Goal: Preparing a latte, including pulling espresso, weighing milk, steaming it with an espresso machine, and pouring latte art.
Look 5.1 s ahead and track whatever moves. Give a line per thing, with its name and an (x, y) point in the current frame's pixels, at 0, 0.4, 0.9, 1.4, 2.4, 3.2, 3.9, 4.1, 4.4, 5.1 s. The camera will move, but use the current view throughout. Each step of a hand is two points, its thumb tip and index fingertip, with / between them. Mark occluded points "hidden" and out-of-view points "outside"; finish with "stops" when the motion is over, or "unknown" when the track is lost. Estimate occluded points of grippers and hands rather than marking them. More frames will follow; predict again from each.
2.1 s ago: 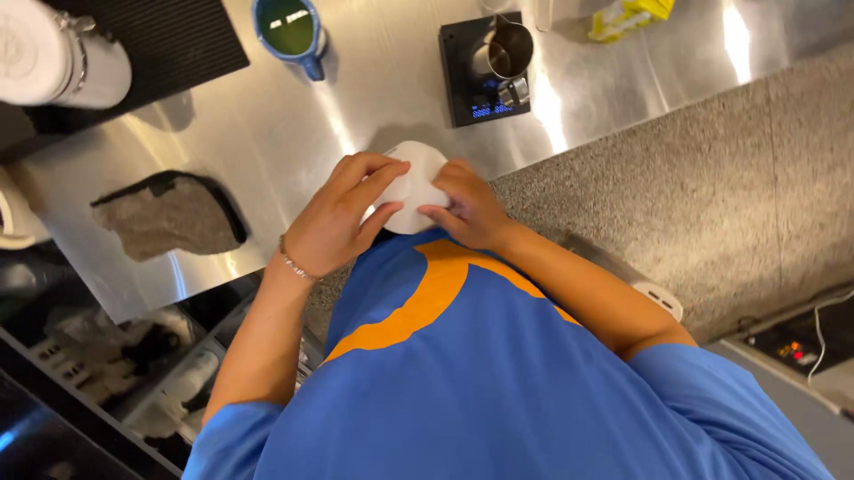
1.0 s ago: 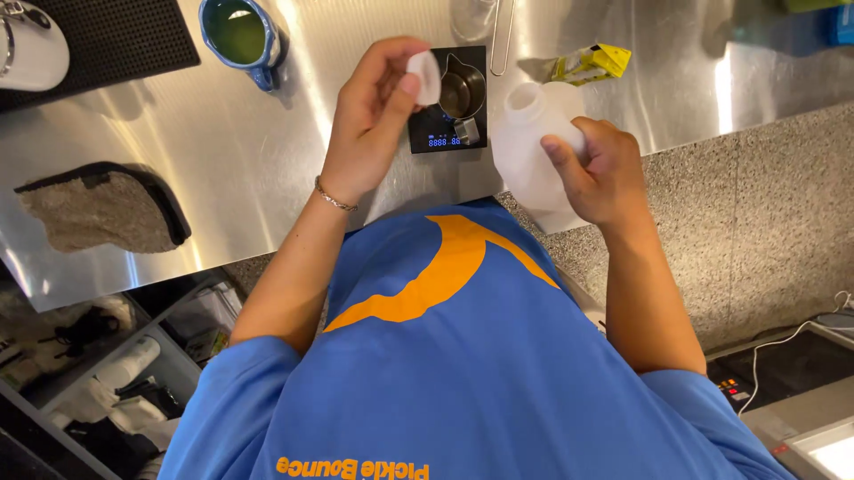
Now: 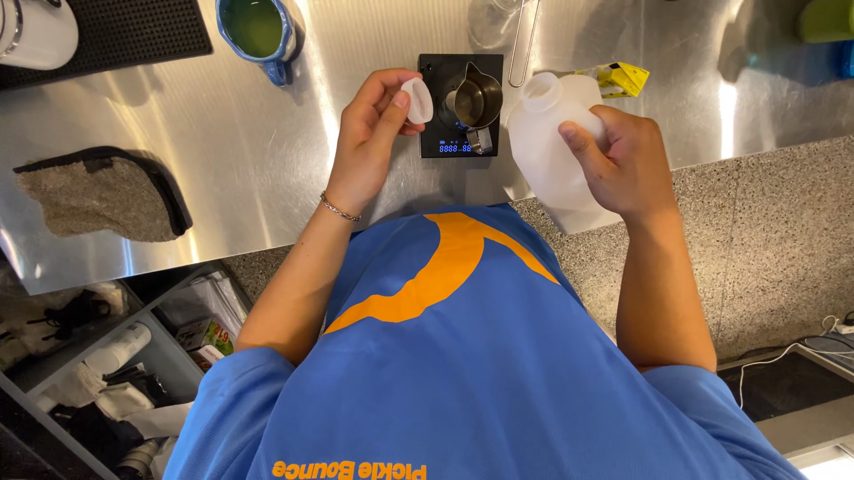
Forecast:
white plastic milk jug: (562, 151) (562, 148) (564, 150) (564, 158) (578, 165) (586, 167) (563, 168) (547, 166) (520, 142) (465, 169)
white jug cap: (416, 100) (416, 99) (421, 100) (417, 100) (422, 108) (416, 110) (416, 114) (413, 111) (408, 117) (416, 144)
left hand: (404, 95)/(420, 80) (404, 94)/(420, 81) (408, 96)/(423, 81) (405, 94)/(419, 81) (412, 103)/(423, 90) (412, 107)/(407, 85) (413, 111)/(410, 86) (408, 110)/(407, 85) (403, 116)/(404, 92) (420, 157)/(417, 124)
right hand: (562, 126)/(574, 137) (562, 125)/(577, 140) (562, 124)/(577, 138) (545, 125)/(577, 145) (547, 132)/(573, 143) (557, 133)/(587, 149) (529, 134)/(559, 145) (516, 132)/(546, 146) (519, 115)/(538, 130) (461, 176)/(489, 177)

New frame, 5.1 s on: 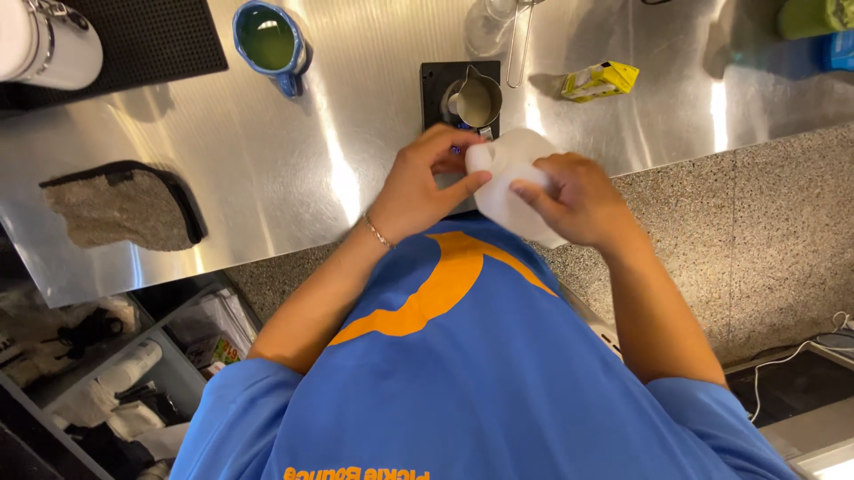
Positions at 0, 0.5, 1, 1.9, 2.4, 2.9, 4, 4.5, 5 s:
white plastic milk jug: (518, 184) (490, 214) (466, 212) (416, 113) (368, 144) hidden hidden hidden hidden
white jug cap: (479, 159) hidden hidden (452, 106) hidden hidden hidden hidden hidden
stainless steel fridge door: hidden hidden hidden (360, 119) (379, 160) (379, 160) (402, 194) (356, 164) (429, 75)
left hand: (482, 171)/(481, 140) (475, 196)/(458, 183) (446, 241)/(471, 223) (369, 171)/(375, 175) (444, 211)/(443, 198) (237, 184)/(250, 155) (289, 218)/(320, 197) (229, 353)/(251, 312) (258, 381)/(269, 358)
right hand: (515, 190)/(540, 193) (481, 232)/(499, 217) (486, 177)/(481, 198) (457, 171)/(457, 149) (375, 154)/(389, 136) (404, 98)/(402, 97) (409, 238)/(406, 223) (351, 178)/(325, 145) (351, 323)/(343, 308)

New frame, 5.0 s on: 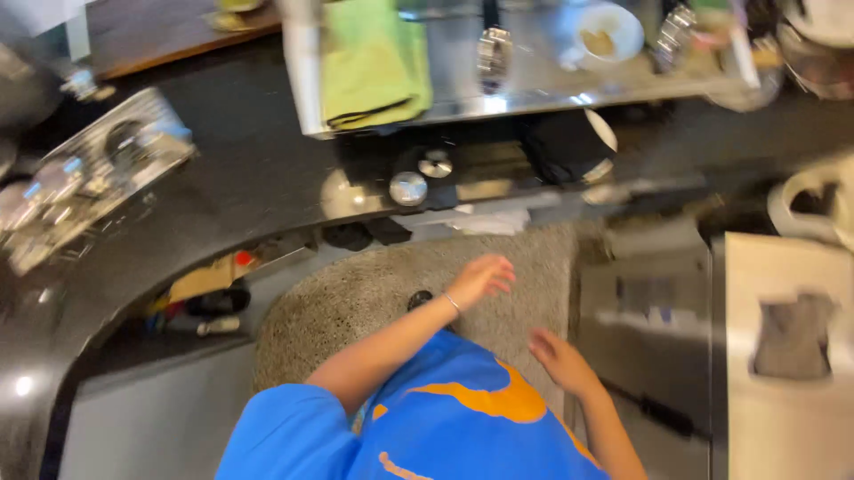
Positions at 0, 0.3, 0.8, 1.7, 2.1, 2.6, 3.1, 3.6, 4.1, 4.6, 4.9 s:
small steel milk pitcher: (751, 464) (751, 464) (751, 464) outside (719, 262) (507, 194) (480, 158) (477, 156) (404, 169) stops
folded green cloth: (375, 64) (375, 64) (375, 64) (375, 64) (375, 64) (337, 87) (357, 103) stops
left hand: (501, 264)/(511, 272) (523, 248)/(531, 256) (697, 309)/(690, 320) (699, 313)/(697, 313) (531, 223)/(519, 208) (389, 147)/(361, 127) (315, 153)/(313, 144) (278, 85)/(261, 81) (263, 106)/(237, 78) (299, 158)/(272, 154) (294, 159)/(267, 161)
right hand: (531, 345)/(530, 334) (561, 329)/(560, 311) (840, 443)/(841, 437) outside (738, 305)/(725, 316) (532, 224)/(528, 239) (504, 186)/(502, 200) (509, 180)/(503, 189) (499, 201)/(493, 205) (380, 238)/(379, 240) (340, 242)/(343, 242)

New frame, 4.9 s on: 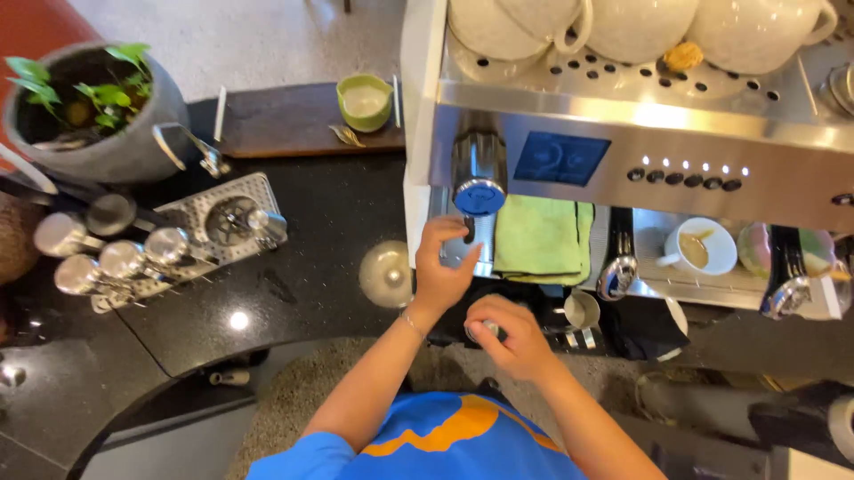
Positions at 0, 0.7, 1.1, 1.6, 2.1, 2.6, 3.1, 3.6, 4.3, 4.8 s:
steam wand with black grip: (470, 228) hidden hidden hidden (483, 213) (488, 218) (461, 230) stops
chrome steam knob with blue-looking face: (479, 192) (496, 222) (491, 204) (502, 189) (503, 171) (503, 171) (489, 181) (483, 170) (468, 176) (468, 176)
left hand: (477, 243)/(459, 234) (471, 220)/(507, 149) (438, 270)/(458, 147) (450, 239)/(447, 226) (491, 224)/(473, 210) (494, 227)/(485, 233) (488, 199)/(457, 140) (519, 172)/(470, 149) (438, 324)/(445, 243) outside
right hand: (473, 328)/(473, 329) (510, 252)/(512, 162) (513, 181)/(488, 198) (472, 196)/(488, 185) (491, 233)/(498, 222) (489, 242)/(496, 230) (495, 252)/(502, 224) (496, 262)/(495, 247) (496, 250)/(508, 218) (497, 275)/(494, 265)

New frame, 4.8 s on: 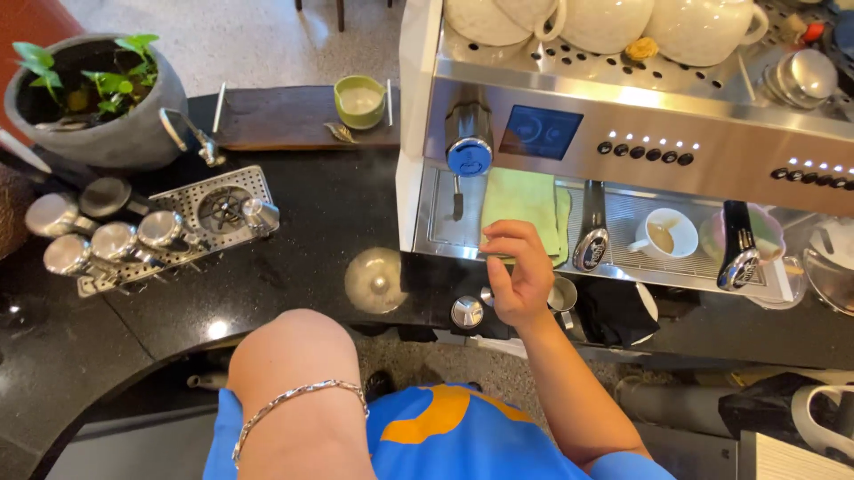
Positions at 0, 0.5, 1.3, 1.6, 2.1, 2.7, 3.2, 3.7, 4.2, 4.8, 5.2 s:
chrome steam knob with blue-looking face: (468, 155) (468, 155) (468, 172) (473, 173) (464, 158) (464, 158) (464, 158) (464, 158) (472, 183) (479, 179) (474, 168)
left hand: outside/(330, 437) (339, 421)/(390, 299) (467, 245)/(446, 150) (471, 264)/(466, 189) (462, 281)/(464, 263) (447, 278)/(453, 261) (449, 257)/(433, 194) (462, 263)/(437, 168) (455, 171)/(498, 108) (511, 174)/(506, 160) (505, 148)/(498, 155)
right hand: (488, 258)/(485, 249) (488, 254)/(485, 246) (458, 222)/(486, 131) (447, 185)/(444, 137) (515, 242)/(514, 235) (541, 265)/(522, 287) (499, 278)/(496, 281) (495, 279)/(497, 273) (491, 280)/(493, 277) (478, 273)/(478, 268) (479, 276)/(479, 271)

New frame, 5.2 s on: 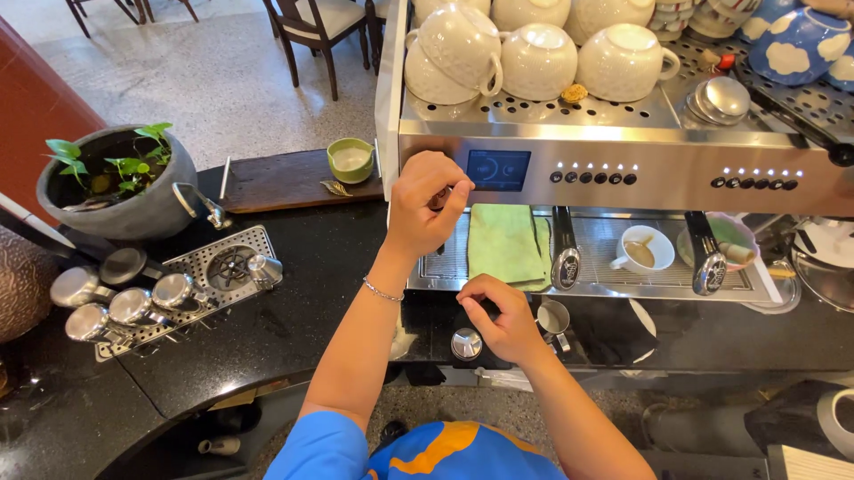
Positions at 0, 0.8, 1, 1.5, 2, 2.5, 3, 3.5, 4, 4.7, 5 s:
small steel milk pitcher: (552, 317) (552, 317) (552, 317) (552, 317) (552, 317) (536, 306) (533, 324) (473, 335) (440, 315) stops
left hand: (467, 181)/(463, 187) (455, 173)/(455, 176) (459, 197)/(459, 166) (464, 244)/(417, 177) (447, 263)/(407, 215) (513, 365)/(513, 337) (438, 267)/(388, 225) (391, 228)/(397, 166) (420, 272)/(425, 250) (436, 273)/(430, 249) (432, 273)/(429, 250)
right hand: (465, 302)/(464, 297) (462, 309)/(463, 306) (465, 308)/(466, 306) (460, 310)/(462, 307) (529, 320)/(530, 316) (534, 345)/(540, 336) (534, 367)/(524, 376) (496, 381)/(489, 397) (463, 372)/(458, 385) (457, 367)/(452, 382) (457, 366)/(450, 380)

